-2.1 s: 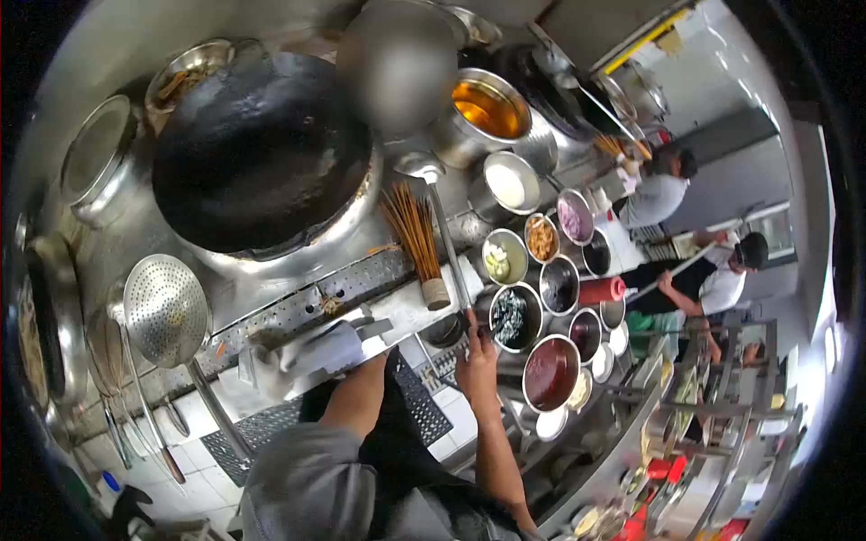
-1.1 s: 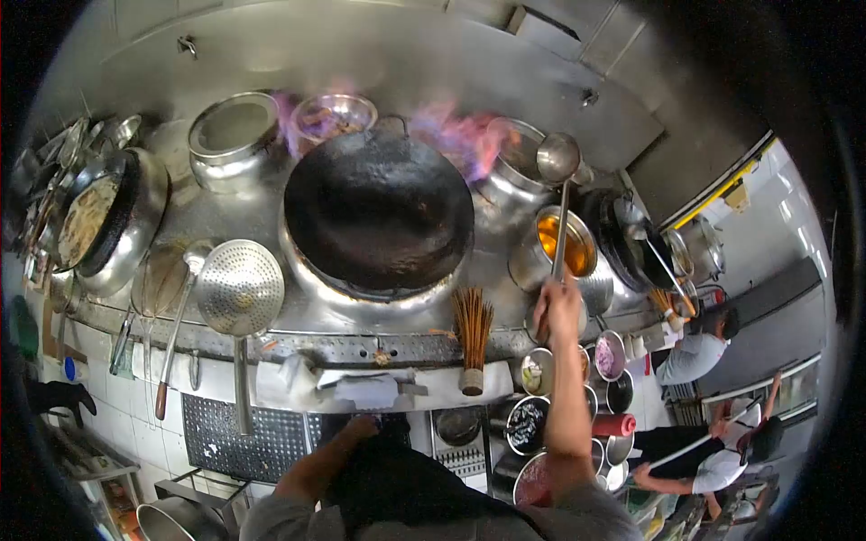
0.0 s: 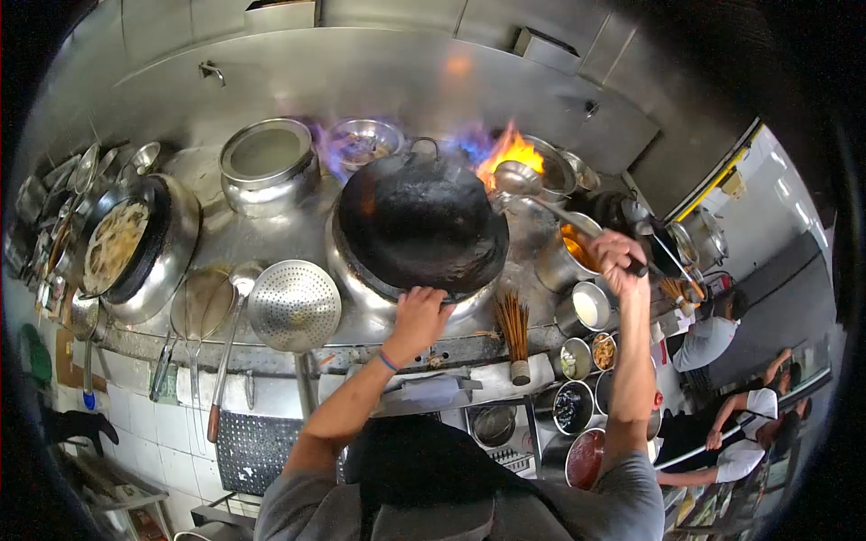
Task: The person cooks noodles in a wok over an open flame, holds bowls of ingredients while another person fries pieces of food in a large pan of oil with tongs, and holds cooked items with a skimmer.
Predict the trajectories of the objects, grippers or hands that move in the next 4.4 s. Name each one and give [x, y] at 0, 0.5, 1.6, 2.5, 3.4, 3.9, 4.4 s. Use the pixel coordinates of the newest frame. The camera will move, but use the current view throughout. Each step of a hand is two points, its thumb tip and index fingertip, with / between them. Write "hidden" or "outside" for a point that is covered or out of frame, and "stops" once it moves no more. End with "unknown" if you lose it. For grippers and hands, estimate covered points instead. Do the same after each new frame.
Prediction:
long-handled steel ladle: [517, 180] [547, 151] [491, 182] [561, 147] [267, 229] [398, 179] [553, 256]
perforated steel skimmer: [294, 306] [294, 306] [294, 306] [291, 292] [278, 231] [273, 268] [301, 275]
left hand: [449, 307]/[443, 295] [460, 302]/[448, 305] [457, 302]/[448, 305] [313, 403]/[310, 409] [292, 371]/[280, 354] [289, 376]/[288, 372] [287, 344]/[274, 326]
right hand: [609, 232]/[602, 233] [587, 238]/[586, 238] [577, 242]/[582, 248] [605, 196]/[596, 197] [421, 335]/[408, 301] [483, 368]/[490, 334] [532, 412]/[550, 392]

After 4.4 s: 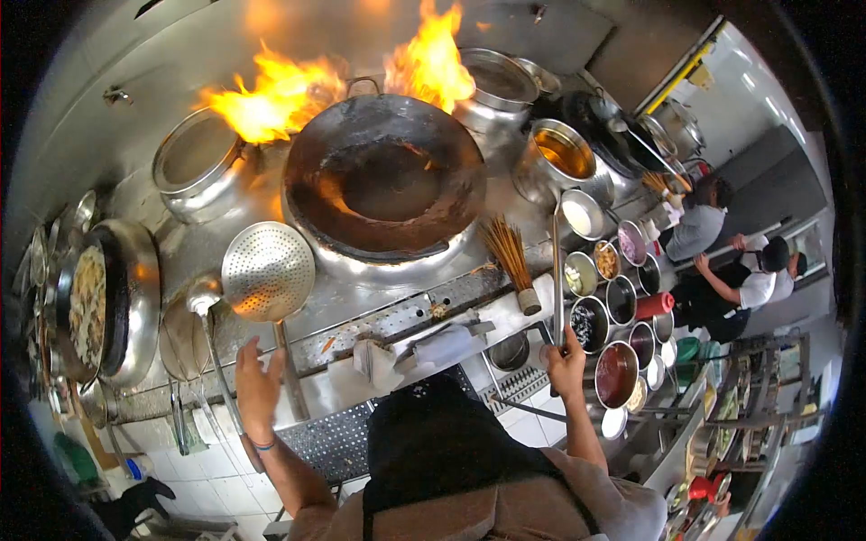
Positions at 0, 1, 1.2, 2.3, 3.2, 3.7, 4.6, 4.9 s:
long-handled steel ladle: [541, 176] [505, 65] [483, 81] [534, 234] [538, 225] stops
steel noodle bowl: hidden hidden hidden [660, 529] [653, 531] [665, 466] [379, 124] [582, 287]
bunch of pale noodles: hidden hidden hidden [660, 529] [651, 531] [597, 433] [390, 176] [390, 176]
left hand: [282, 356]/[262, 341] [326, 385]/[321, 377] [451, 273]/[441, 254] [444, 248]/[428, 248] [611, 446]/[611, 444] [594, 435]/[594, 430] [371, 125]/[374, 119] [510, 273]/[511, 251]
right hand: [552, 344]/[566, 319] [550, 118]/[552, 123] [573, 165]/[571, 169] [542, 372]/[556, 353] [620, 525]/[623, 521] [607, 462]/[601, 452] [557, 428]/[553, 418] [548, 426]/[542, 413]

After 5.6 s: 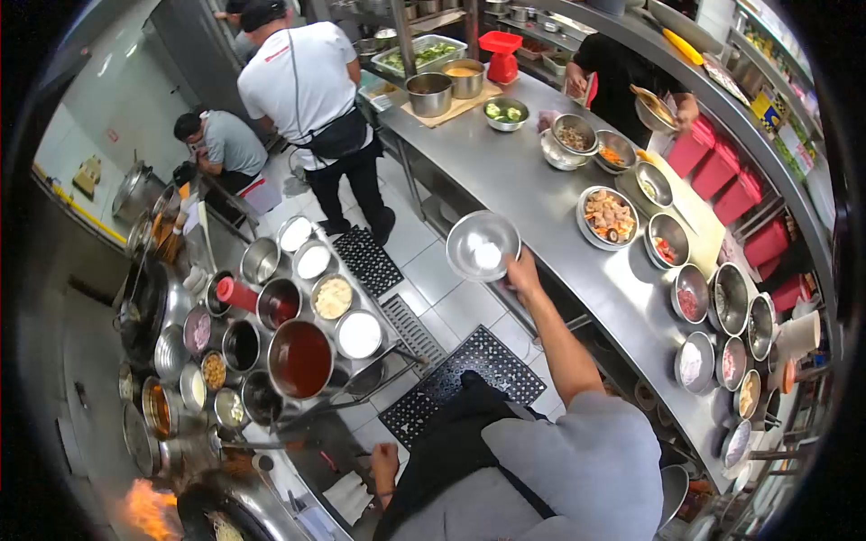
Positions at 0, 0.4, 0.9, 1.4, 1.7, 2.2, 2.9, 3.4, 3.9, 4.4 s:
long-handled steel ladle: [199, 446] [207, 448] [217, 450] [187, 459] [225, 540] [220, 536] [180, 450] [221, 367] [218, 355] [183, 427]
steel noodle bowl: [483, 245] [492, 171] [492, 171] [492, 171] [492, 171] [492, 171] [492, 171] [492, 171] [492, 171] hidden
left hand: [393, 444]/[390, 446] [430, 500]/[430, 504] [464, 507]/[466, 508] [477, 529]/[477, 524] [468, 522]/[469, 519] [477, 505]/[479, 501] [518, 496]/[509, 497] [462, 537]/[475, 537] [499, 517]/[505, 520] outside
right hand: [505, 255]/[504, 250] [437, 292]/[435, 297] [312, 433]/[300, 431] [262, 466]/[248, 450] [231, 516]/[220, 517] [224, 502]/[212, 500] [287, 476]/[285, 472] [299, 409]/[305, 410] [288, 396]/[291, 400] [260, 447]/[267, 448]

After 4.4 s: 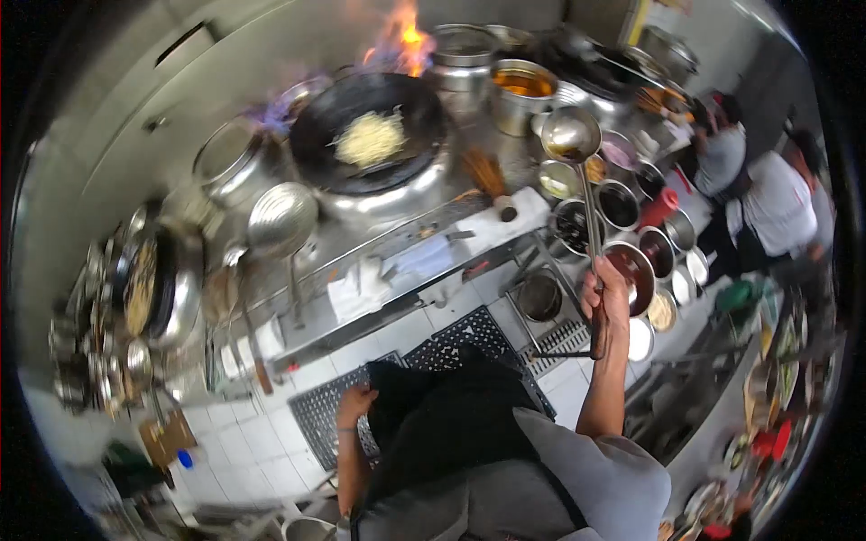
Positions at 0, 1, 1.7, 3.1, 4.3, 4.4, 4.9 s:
long-handled steel ladle: [570, 135] [367, 130] hidden hidden hidden hidden hidden
wire mesh strainer: [222, 289] [222, 289] [222, 289] hidden [200, 300] [207, 287] [115, 308]
left hand: [373, 395]/[366, 395] [753, 367]/[775, 375] [599, 283]/[628, 272] outside [222, 437]/[225, 439] [220, 439]/[222, 440] [234, 461]/[239, 462]
right hand: [601, 257]/[594, 262] [464, 184]/[461, 165] [528, 254]/[537, 230] [230, 392]/[235, 384] [220, 390]/[232, 377] [226, 383]/[232, 364] [146, 364]/[143, 352]

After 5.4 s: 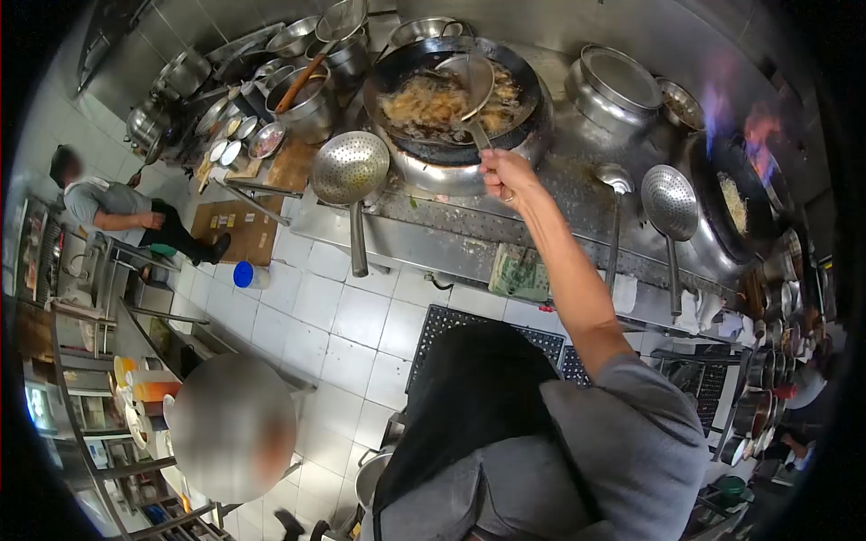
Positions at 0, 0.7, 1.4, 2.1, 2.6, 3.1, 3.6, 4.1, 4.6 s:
wire mesh strainer: [463, 87] [472, 59] [477, 99] [425, 101] [442, 83] [524, 29] [482, 63] [447, 33] [519, 60]
perforated steel skimmer: [350, 168] [350, 168] [350, 168] [350, 168] [350, 168] [350, 168] [350, 168] [349, 167] [310, 104]
left hand: [413, 422]/[411, 420] [407, 411]/[404, 403] [412, 415]/[411, 413] [408, 412]/[408, 409] [412, 409]/[412, 403] [407, 407]/[407, 407] [387, 333]/[389, 328] [356, 241]/[367, 245] [330, 216]/[326, 210]
right hand: [484, 161]/[480, 155] [507, 166]/[505, 147] [502, 177]/[502, 164] [498, 188]/[493, 180] [504, 187]/[500, 167] [541, 140]/[540, 118] [512, 135]/[507, 125] [508, 151]/[501, 132] [542, 165]/[538, 150]

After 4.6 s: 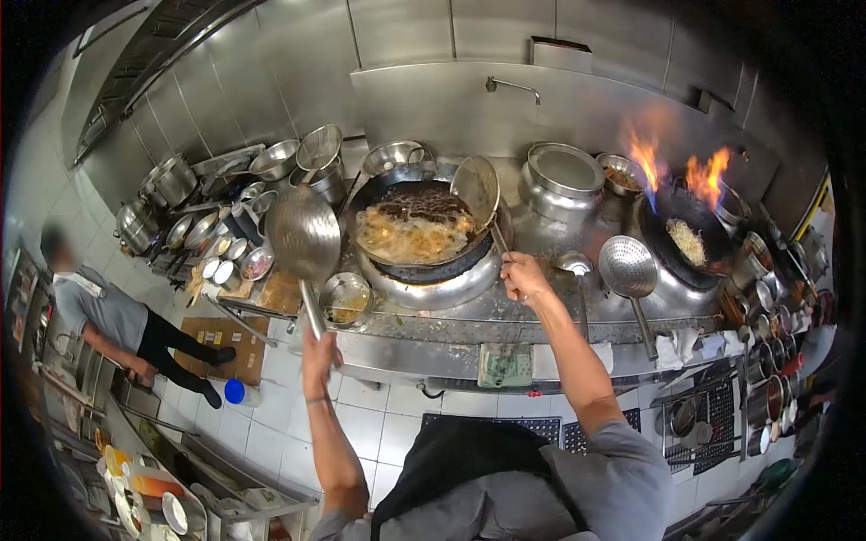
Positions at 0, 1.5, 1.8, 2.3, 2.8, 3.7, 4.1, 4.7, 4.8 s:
wire mesh strainer: [475, 193] [466, 176] [477, 167] [441, 199] [430, 177] [620, 169] [573, 241] hidden hidden
perforated steel skimmer: [303, 234] [399, 240] [393, 242] [389, 243] [389, 243] [389, 243] [389, 243] hidden hidden
left hand: [332, 335]/[327, 329] [333, 280]/[339, 263] [323, 285]/[329, 266] [331, 440]/[315, 426] [377, 456]/[373, 451] [475, 509]/[473, 508] [489, 506]/[484, 505] outside outside
right hand: [506, 270]/[501, 258] [496, 299]/[499, 279] [500, 279]/[501, 261] [473, 255]/[470, 248] [474, 237]/[468, 229] [622, 210]/[623, 205] [592, 332]/[599, 316] [554, 348]/[556, 329] [547, 350]/[550, 330]

